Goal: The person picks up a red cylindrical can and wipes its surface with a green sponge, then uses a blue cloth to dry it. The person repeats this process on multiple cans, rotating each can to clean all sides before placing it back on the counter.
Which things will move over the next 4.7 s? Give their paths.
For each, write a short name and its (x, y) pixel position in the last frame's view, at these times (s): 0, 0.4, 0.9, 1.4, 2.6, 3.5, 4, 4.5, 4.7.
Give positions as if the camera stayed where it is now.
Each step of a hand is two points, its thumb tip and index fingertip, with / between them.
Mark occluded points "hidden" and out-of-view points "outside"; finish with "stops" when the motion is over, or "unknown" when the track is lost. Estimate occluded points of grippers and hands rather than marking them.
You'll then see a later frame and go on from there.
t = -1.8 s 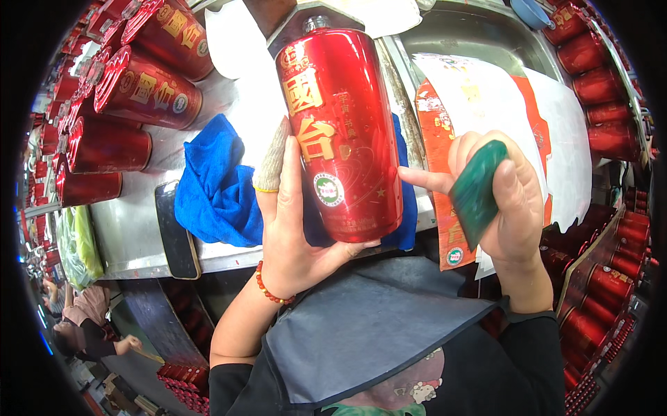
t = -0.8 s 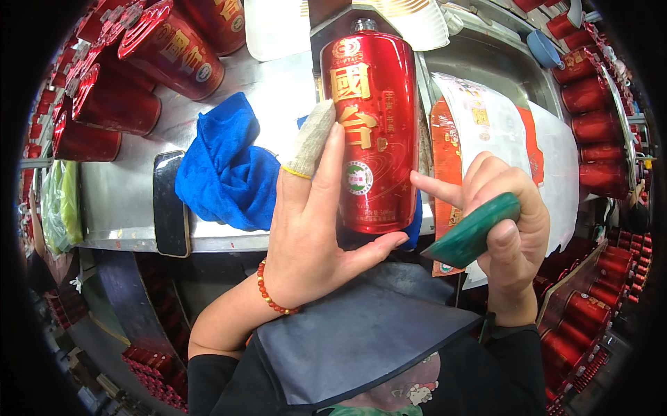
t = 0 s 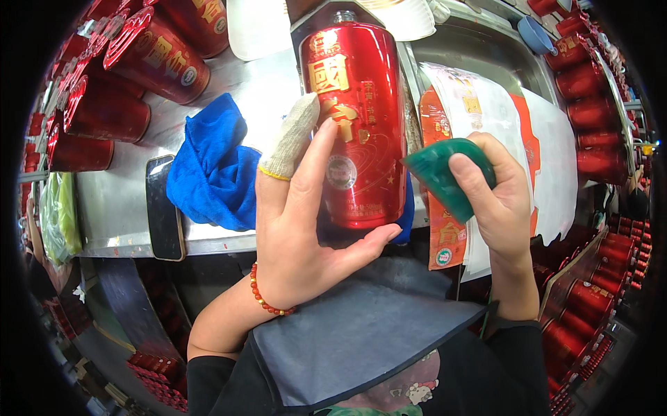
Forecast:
green plastic scraper: (448, 175) (435, 176) (431, 170) (433, 169) (395, 232) (456, 211) (473, 210) (426, 170) (439, 163)
left hand: (383, 225)/(327, 116) (383, 204)/(365, 166) (360, 173)/(347, 171) (334, 167)/(319, 168) (301, 145)/(297, 143) (361, 226)/(365, 173) (374, 304)/(391, 262) (337, 222)/(328, 171) (337, 234)/(330, 192)
right hand: (457, 158)/(449, 161) (436, 160)/(428, 161) (435, 159)/(425, 161) (437, 153)/(428, 157) (370, 217)/(358, 150) (444, 186)/(450, 144) (482, 150)/(455, 156) (437, 173)/(434, 131) (446, 160)/(446, 130)

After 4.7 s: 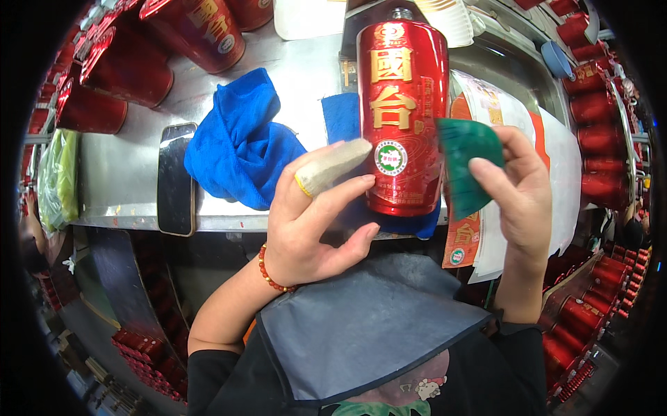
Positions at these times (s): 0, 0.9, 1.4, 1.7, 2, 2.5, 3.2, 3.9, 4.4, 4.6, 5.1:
red bottle with gold characters: (403, 116) (410, 116) (407, 112) (406, 112) (405, 115) (411, 116) (415, 114) (398, 116) (388, 119) (388, 119) (391, 115)
green plastic scraper: (469, 164) (470, 192) (447, 210) (449, 200) (446, 212) (446, 204) (444, 206) (489, 152) (463, 119) (460, 110) (423, 214)
left hand: (363, 222)/(365, 178) (389, 197)/(378, 112) (396, 199)/(387, 120) (397, 197)/(371, 105) (393, 196)/(365, 103) (402, 196)/(378, 104) (399, 189)/(384, 107) (385, 208)/(356, 115) (366, 218)/(344, 121) (364, 216)/(346, 119) (371, 212)/(348, 116)
right hand: (477, 162)/(478, 135) (476, 194)/(465, 167) (464, 222)/(442, 188) (473, 225)/(447, 203) (471, 226)/(453, 211) (462, 236)/(445, 212) (444, 252)/(418, 228) (481, 166)/(486, 144) (479, 118)/(474, 101) (483, 102)/(482, 80) (453, 211)/(434, 213)

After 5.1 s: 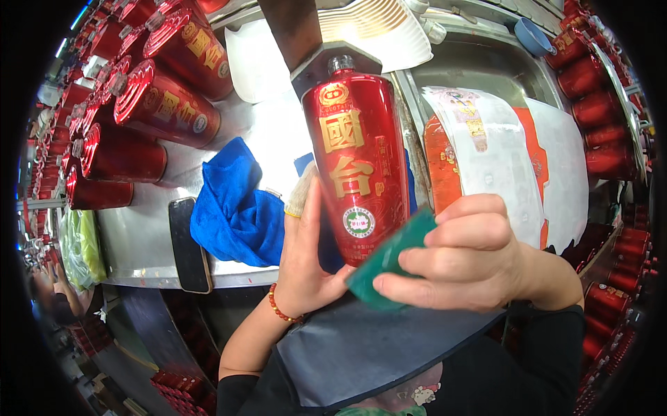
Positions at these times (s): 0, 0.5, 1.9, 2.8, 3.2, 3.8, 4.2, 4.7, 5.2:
green plastic scraper: (392, 262) (403, 225) (397, 245) (411, 268) (399, 284) (405, 221) (446, 180) (427, 143) (397, 168)
left hand: (361, 254)/(315, 177) (358, 253)/(314, 175) (359, 245)/(306, 163) (380, 242)/(315, 155) (390, 245)/(322, 157) (393, 239)/(332, 163) (382, 252)/(323, 167) (378, 260)/(322, 168) (378, 262)/(326, 170)
right hand: (425, 250)/(398, 262) (441, 226)/(420, 205) (433, 247)/(414, 238) (441, 280)/(417, 260) (436, 272)/(411, 267) (440, 246)/(397, 232) (445, 198)/(434, 168) (438, 173)/(423, 141) (443, 158)/(417, 123)

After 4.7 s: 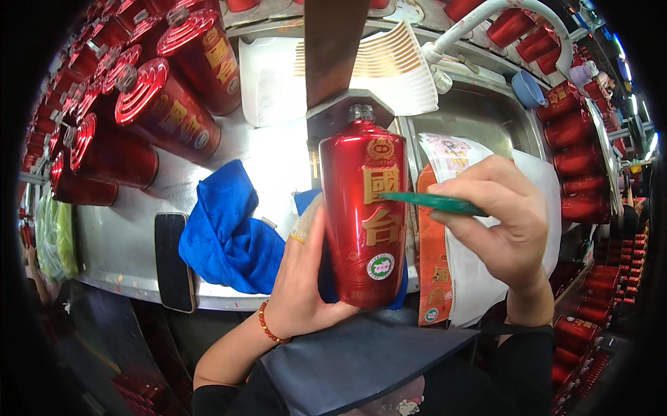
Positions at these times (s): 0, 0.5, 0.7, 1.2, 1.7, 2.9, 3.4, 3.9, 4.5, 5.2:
green plastic scraper: (432, 203) (401, 221) (401, 221) (426, 162) (478, 99) (402, 216) (392, 205) (385, 300) (407, 178) (384, 279)
crumpled blue cloth: (229, 233) (229, 233) (229, 233) (229, 233) (240, 225) (231, 213) (223, 216) stops
left hand: (365, 295)/(324, 206) (364, 297)/(327, 208) (370, 292)/(330, 203) (340, 305)/(294, 207) (239, 230)/(231, 205) (228, 235)/(213, 195) (387, 301)/(329, 189) (379, 290)/(324, 187) (387, 290)/(330, 185) (386, 285)/(332, 182)
right hand: (436, 228)/(431, 202) (441, 214)/(429, 185) (440, 215)/(426, 186) (434, 169)/(426, 145) (488, 107)/(486, 85) (431, 220)/(423, 197) (432, 210)/(407, 187) (418, 270)/(403, 261) (412, 185)/(402, 160) (411, 272)/(386, 263)

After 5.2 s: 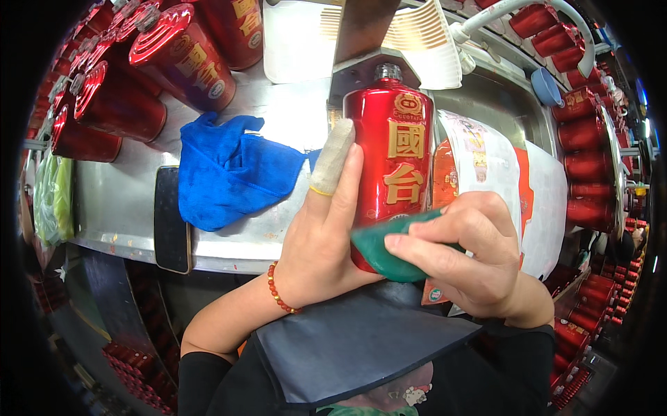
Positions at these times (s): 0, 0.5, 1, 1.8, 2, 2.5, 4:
green plastic scraper: (400, 245) (478, 150) (484, 140) (428, 116) (443, 126) (477, 152) (466, 346)
left hand: (395, 257)/(354, 137) (391, 261)/(355, 146) (409, 251)/(407, 131) (297, 264)/(289, 223) (290, 261)/(283, 223) (293, 265)/(287, 228) (409, 299)/(436, 284)
right hand: (427, 242)/(406, 227) (468, 170)/(473, 151) (490, 136)/(488, 116) (412, 70)/(421, 61) (432, 78)/(435, 71) (469, 107)/(474, 102) (432, 313)/(429, 304)

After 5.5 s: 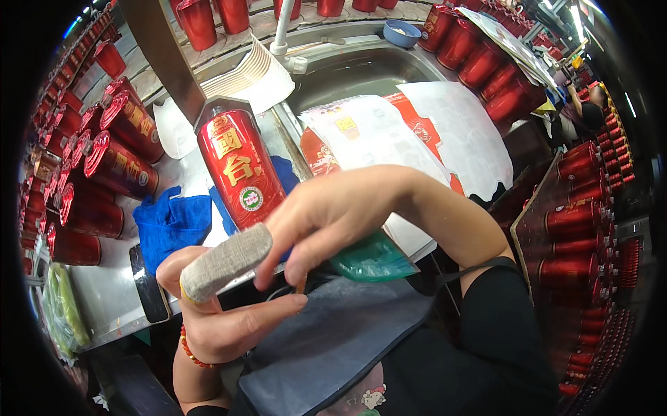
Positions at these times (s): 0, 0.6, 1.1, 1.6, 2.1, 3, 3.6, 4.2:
red bottle with gold characters: (240, 168) (240, 168) (240, 168) (241, 178) (247, 176) (232, 180) stops
green plastic scraper: (373, 260) (349, 256) (351, 257) (359, 252) (355, 254) (362, 239) (363, 233) (358, 240)
thin gold decal strip: (300, 285) (276, 244) (283, 237) (294, 230) (294, 228) (289, 229) (301, 220) (318, 214)
left hand: (283, 306)/(286, 302) (248, 270)/(252, 254) (302, 255)/(224, 192) (305, 233)/(221, 184) (282, 236)/(230, 195) (307, 270)/(304, 248) (294, 272)/(278, 243) (294, 236)/(265, 198)
right hand: (293, 283)/(276, 287) (294, 238)/(300, 234) (302, 228)/(312, 224) (314, 222)/(323, 218) (310, 221)/(320, 216) (320, 211)/(326, 212) (323, 209)/(335, 209) (318, 215)/(326, 215)

